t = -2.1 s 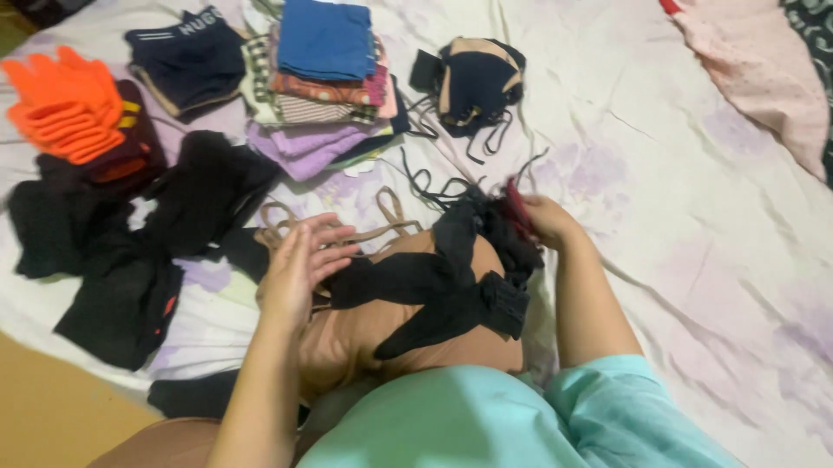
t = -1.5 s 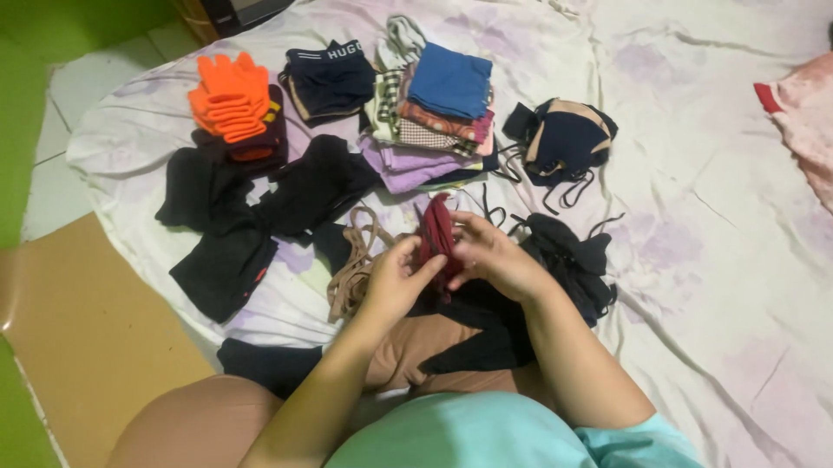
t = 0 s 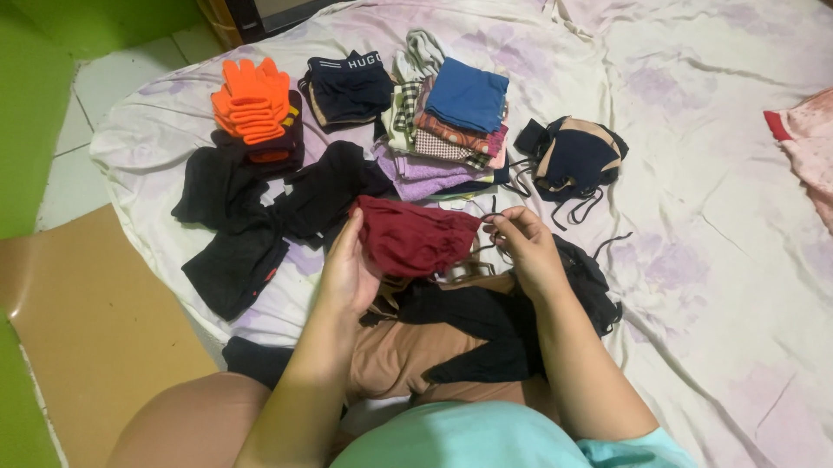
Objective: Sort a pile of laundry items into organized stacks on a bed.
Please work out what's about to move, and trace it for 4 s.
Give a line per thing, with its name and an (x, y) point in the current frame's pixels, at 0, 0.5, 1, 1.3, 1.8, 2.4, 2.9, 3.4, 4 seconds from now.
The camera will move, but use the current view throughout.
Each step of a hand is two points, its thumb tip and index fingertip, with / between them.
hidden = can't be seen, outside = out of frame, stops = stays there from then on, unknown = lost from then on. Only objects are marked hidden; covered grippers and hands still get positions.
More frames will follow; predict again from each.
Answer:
maroon face mask: (414, 238) (413, 232) (415, 230) (424, 237) (429, 233) (442, 244) (455, 281) (429, 273) (429, 272)
left hand: (355, 216)/(377, 207) (365, 213)/(381, 207) (353, 208)/(362, 216) (361, 214)/(365, 212) (357, 211)/(365, 228) (365, 213)/(371, 224) (437, 291)/(443, 264) (438, 272)/(446, 274) (405, 235)/(387, 228)
right hand: (495, 222)/(497, 220) (462, 223)/(444, 219) (489, 207)/(481, 211) (494, 205)/(486, 218) (504, 194)/(495, 207) (518, 210)/(514, 221) (441, 237)/(447, 249) (451, 215)/(454, 207) (440, 270)/(436, 250)

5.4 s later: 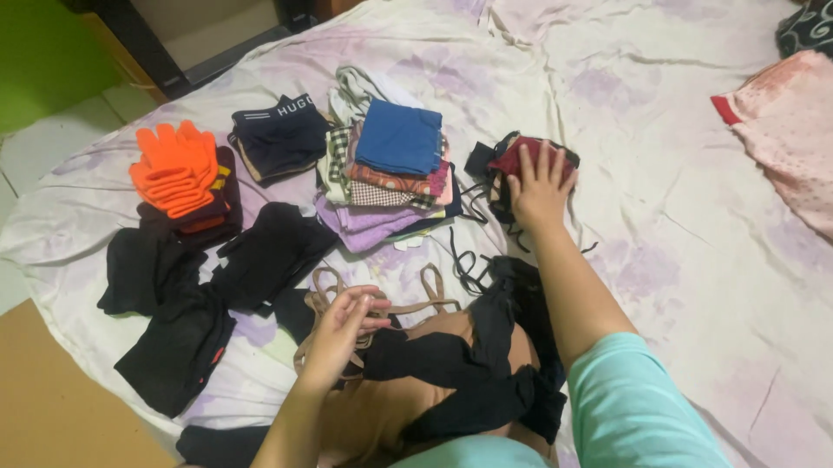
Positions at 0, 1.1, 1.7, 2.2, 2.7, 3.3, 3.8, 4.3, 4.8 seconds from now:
maroon face mask: (531, 159) (513, 208) (508, 200) (535, 161) (540, 167) stops
black face mask with long ties: hidden hidden hidden hidden hidden hidden (574, 239) (462, 293) (397, 290)
black sock with white size mark: hidden (417, 285) (395, 308) (385, 304) (380, 301) (363, 287) (379, 297) hidden hidden
navy face mask: hidden hidden hidden hidden hidden hidden (551, 306) (395, 408) (379, 445)
black face mask with ear loops: hidden hidden hidden hidden hidden hidden (534, 263) (385, 317) hidden
left hand: (363, 298)/(378, 291) (415, 329)/(420, 304) (388, 307)/(398, 304) (376, 299)/(388, 299) (369, 296)/(374, 293) (336, 284)/(350, 265) (368, 298)/(373, 287) (391, 310)/(369, 272) (373, 294)/(371, 287)
right hand: (513, 176)/(530, 145) (441, 307)/(439, 287) (496, 213)/(538, 201) (559, 154)/(568, 143) (505, 178)/(533, 151) (561, 312)/(584, 302) (556, 262)/(555, 243) (454, 302)/(433, 268) (443, 299)/(456, 279)

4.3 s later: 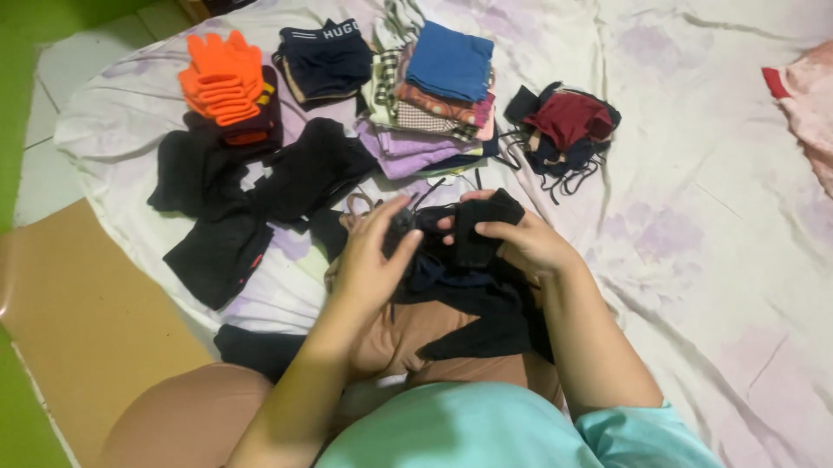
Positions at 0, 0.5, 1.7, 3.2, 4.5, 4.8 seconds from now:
black face mask with long ties: (487, 224) (426, 214) (671, 69) (580, 216) (726, 118) (794, 71)
gray face mask: hidden hidden hidden (437, 211) (439, 224) (406, 246)
navy face mask: (436, 270) (402, 305) stops
left hand: (416, 234)/(399, 196) (401, 216)/(399, 211) (412, 245)/(395, 202) (308, 222)/(336, 229) (385, 223)/(376, 247) (370, 243)/(361, 229)
right hand: (478, 231)/(461, 199) (469, 226)/(483, 208) outside (598, 195)/(595, 189) unknown

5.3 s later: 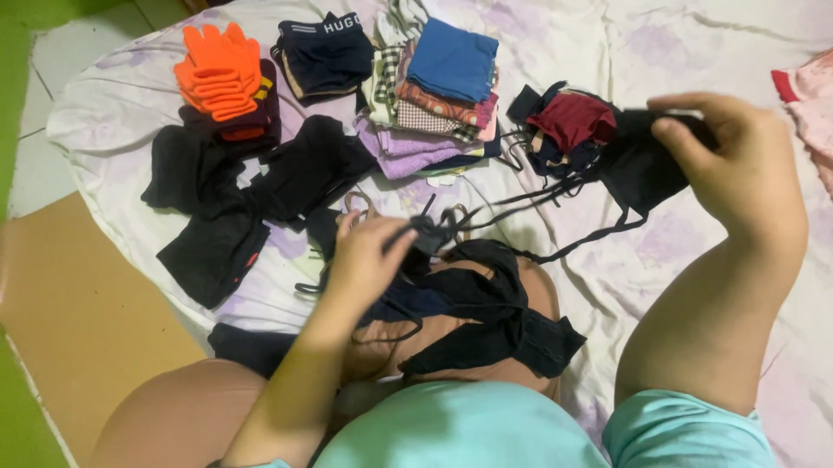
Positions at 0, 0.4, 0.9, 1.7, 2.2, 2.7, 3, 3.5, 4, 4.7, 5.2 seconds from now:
black face mask with long ties: (651, 156) (683, 170) (719, 117) (589, 113) (589, 113) (589, 113) (589, 113) (589, 113) (589, 113) hidden hidden
gray face mask: (427, 237) (294, 204) (400, 210) (431, 181) (390, 223) (355, 311) (393, 284) (507, 191) (655, 86) (591, 106) (561, 125)
black sock with white size mark: hidden (391, 247) (391, 247) (391, 247) (391, 247) (391, 247) (391, 247) (391, 247) (391, 247) (391, 247) (397, 226)
black face mask with ear loops: hidden (329, 267) (318, 263) (301, 257) stops
left hand: (411, 239)/(405, 226) (269, 184)/(277, 179) (356, 216)/(352, 207) (360, 213)/(403, 209) (354, 206)/(360, 213) (377, 262)/(368, 220) (383, 239)/(369, 187) (443, 274)/(426, 218) (427, 261)/(427, 236) (349, 218)/(345, 199) (363, 253)/(359, 229)
right hand: (667, 125)/(667, 105) (705, 159)/(726, 122) (748, 114)/(746, 58) (490, 171)/(473, 182) (473, 216)/(472, 174) (480, 214)/(478, 200) (497, 192)/(495, 193) (532, 176)/(527, 168) (676, 72)/(675, 67) (561, 153)/(590, 113) (444, 220)/(444, 206)

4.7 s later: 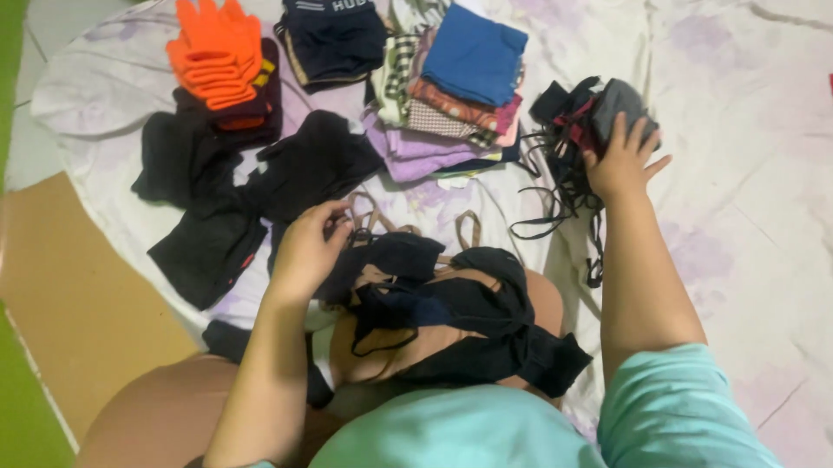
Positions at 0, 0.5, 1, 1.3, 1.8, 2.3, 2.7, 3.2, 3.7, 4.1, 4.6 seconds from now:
gray face mask: (622, 114) (595, 181) stops
black sock with white size mark: (384, 257) (400, 247) (538, 221) (576, 197) (739, 249) (699, 299) (690, 290) outside (324, 364) (354, 312) (398, 331)
plain black sock: (495, 360) (495, 360) (495, 360) (495, 360) (495, 360) (495, 369) (475, 392) (434, 401) stops
navy face mask: (401, 309) (401, 309) (401, 309) (399, 315) (383, 249) (373, 263) stops
left hand: (349, 224)/(346, 203) (364, 259)/(361, 233) (342, 237)/(348, 241) (415, 302)/(410, 273) (389, 252)/(394, 239) (463, 335)/(466, 310) (450, 379)/(450, 349) (433, 291)/(506, 312) (348, 268)/(414, 262) (344, 272)/(398, 243) (432, 325)/(437, 282)
right hand: (581, 157)/(617, 114) (451, 229)/(452, 213) (621, 141)/(636, 127) (699, 149)/(712, 142) outside outside/(824, 200) (830, 234)/(830, 220) (475, 406)/(466, 352) (404, 344)/(393, 323) (501, 228)/(500, 206) (446, 274)/(439, 255)

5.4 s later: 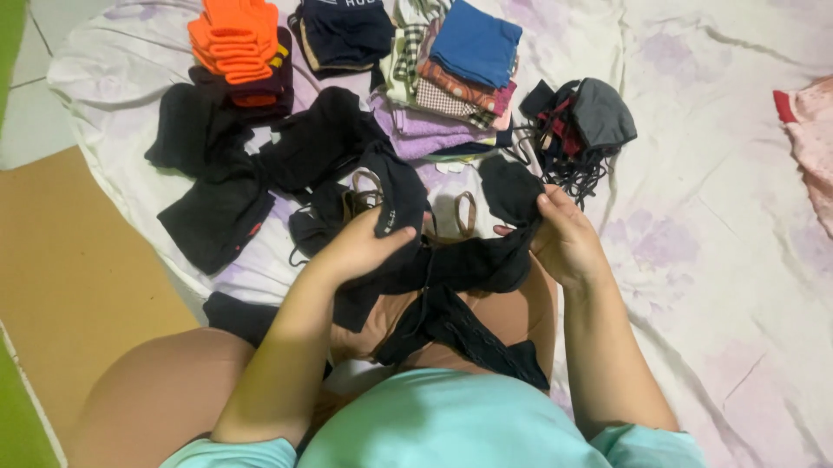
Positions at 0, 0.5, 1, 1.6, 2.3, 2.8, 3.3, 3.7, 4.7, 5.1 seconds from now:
black sock with white size mark: (397, 208) (391, 182) (445, 219) (420, 146) (376, 34) (395, 122) (413, 117) (440, 185) (443, 204) (255, 205)
black sock with white size mark: (495, 254) (711, 124) (431, 206) (434, 111) (435, 90) (414, 148) (417, 129) (440, 192) (421, 218) (236, 210)
left hand: (414, 230)/(424, 218) (418, 207)/(405, 199) (458, 229)/(465, 230) (434, 122)/(445, 89) (379, 45)/(403, 45) (425, 166)/(416, 79) (404, 163)/(409, 139) (425, 266)/(424, 237) (417, 224)/(416, 207) (219, 202)/(207, 187)
right hand: (544, 196)/(531, 186) (738, 176)/(729, 96) (465, 209)/(484, 153) (504, 50)/(518, 23) outside unknown

